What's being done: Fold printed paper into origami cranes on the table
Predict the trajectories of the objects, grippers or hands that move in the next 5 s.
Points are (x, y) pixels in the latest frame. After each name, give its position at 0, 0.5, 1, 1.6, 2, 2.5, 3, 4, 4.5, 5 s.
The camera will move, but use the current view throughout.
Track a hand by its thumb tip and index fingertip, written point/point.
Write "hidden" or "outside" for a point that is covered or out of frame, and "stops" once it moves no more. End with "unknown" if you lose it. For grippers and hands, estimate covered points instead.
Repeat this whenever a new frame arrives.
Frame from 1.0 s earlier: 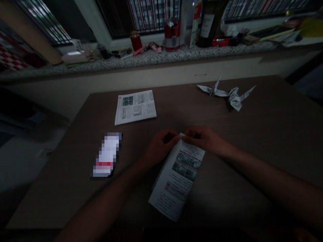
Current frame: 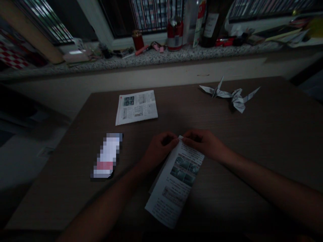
folded printed paper sheet: (176, 181) (177, 183) (177, 183) (175, 185) (175, 185) (175, 185) (182, 175) (186, 175) (185, 176) (189, 176)
left hand: (180, 140)/(178, 142) (180, 141)/(177, 143) (180, 140)/(178, 143) (180, 140)/(177, 143) (180, 140)/(178, 143) (180, 140)/(177, 143) (173, 134)/(172, 137) stops
right hand: (181, 141)/(182, 143) (181, 142)/(182, 145) (182, 141)/(183, 145) (181, 142)/(182, 146) (181, 142)/(182, 146) (180, 142)/(182, 146) (191, 139)/(192, 142) (195, 136)/(193, 139) (198, 136)/(193, 138) (198, 134)/(194, 137)

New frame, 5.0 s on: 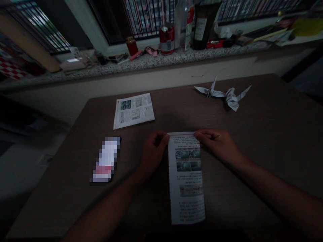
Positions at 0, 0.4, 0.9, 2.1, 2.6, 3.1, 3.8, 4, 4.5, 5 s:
folded printed paper sheet: (186, 176) (184, 178) (184, 182) (186, 182) (182, 176) (185, 176) (185, 177) (186, 177) (181, 177) (183, 170)
right hand: (194, 134)/(190, 137) (194, 135)/(191, 138) (191, 139)/(189, 140) (191, 139)/(192, 142) (194, 135)/(189, 138) (195, 135)/(193, 135) (197, 134)/(197, 135) (197, 134)/(198, 136) (198, 132)/(193, 135) (192, 135)/(193, 138)

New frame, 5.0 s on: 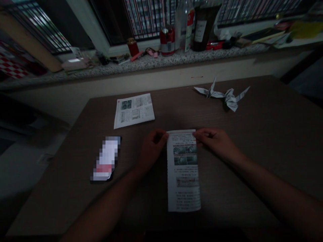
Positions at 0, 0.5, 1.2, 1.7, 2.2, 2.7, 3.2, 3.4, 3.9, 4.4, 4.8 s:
folded printed paper sheet: (183, 169) (188, 169) (185, 158) (182, 157) (181, 156) stops
left hand: (168, 135)/(167, 137) (169, 135)/(167, 137) (165, 132)/(164, 134) (164, 133)/(164, 134) (164, 133)/(164, 135) (163, 134)/(162, 136) (163, 133)/(162, 135) (163, 133)/(162, 135) (162, 134)/(162, 133) (173, 142)/(176, 135) (174, 143)/(176, 135)
right hand: (192, 135)/(192, 138) (192, 131)/(194, 132) (190, 137)/(191, 131) (185, 189)/(173, 165) (184, 190)/(171, 170) (184, 189)/(170, 169) (183, 189)/(168, 170) (183, 189)/(168, 170) (182, 188)/(168, 170) (182, 189)/(167, 170) (189, 155)/(178, 139)

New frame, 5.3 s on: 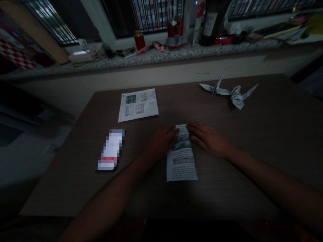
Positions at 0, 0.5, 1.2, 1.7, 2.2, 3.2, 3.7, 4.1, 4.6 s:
folded printed paper sheet: (181, 152) (179, 152) (179, 152) (180, 152) (179, 152) (181, 152) (181, 152) (189, 147) (189, 143)
left hand: (177, 138)/(179, 131) (175, 141)/(184, 134) (179, 144)/(187, 134) (179, 143)/(187, 134) (180, 143)/(187, 134) (180, 143)/(186, 133) (182, 145)/(186, 133) (179, 143)/(180, 129) (178, 154)/(184, 146)
right hand: (192, 139)/(185, 127) (192, 134)/(186, 127) (187, 125)/(188, 126) (188, 124)/(189, 126) (188, 129)/(189, 129) (196, 171)/(197, 169) (199, 178)/(197, 170) (202, 171)/(195, 159) (202, 162)/(195, 154)

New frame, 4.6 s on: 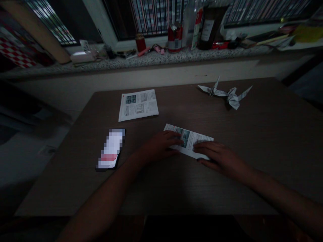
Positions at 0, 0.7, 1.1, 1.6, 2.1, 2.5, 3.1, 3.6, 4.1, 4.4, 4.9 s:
left hand: (177, 153)/(183, 145) (178, 153)/(182, 145) (178, 146)/(179, 144) (174, 135)/(176, 129) (174, 135)/(177, 129) (174, 135)/(177, 130) stops
right hand: (200, 160)/(193, 152) (198, 158)/(193, 150) (202, 150)/(196, 147) (210, 129)/(210, 130) (208, 129)/(207, 130) (205, 129)/(205, 132) (202, 133)/(201, 128) (202, 133)/(200, 127) (202, 133)/(199, 129) stops

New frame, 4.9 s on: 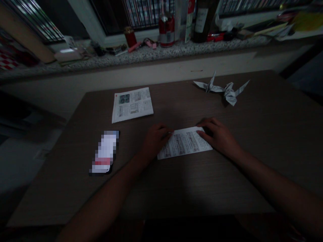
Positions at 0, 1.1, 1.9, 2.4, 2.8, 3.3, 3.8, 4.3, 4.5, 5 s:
left hand: (170, 134)/(173, 132) (174, 141)/(185, 135) (176, 143)/(186, 135) (176, 143)/(185, 135) (176, 142)/(185, 134) (174, 141)/(185, 134) (173, 140)/(185, 134) (171, 141)/(185, 134) (173, 141)/(185, 134) (179, 151)/(182, 138)
right hand: (199, 132)/(196, 128) (199, 132)/(196, 128) (188, 166)/(180, 152) (184, 176)/(173, 156) (183, 180)/(175, 155) (197, 178)/(190, 154) (209, 175)/(210, 151) (210, 173)/(210, 150) (205, 171)/(198, 150) (201, 143)/(195, 130)

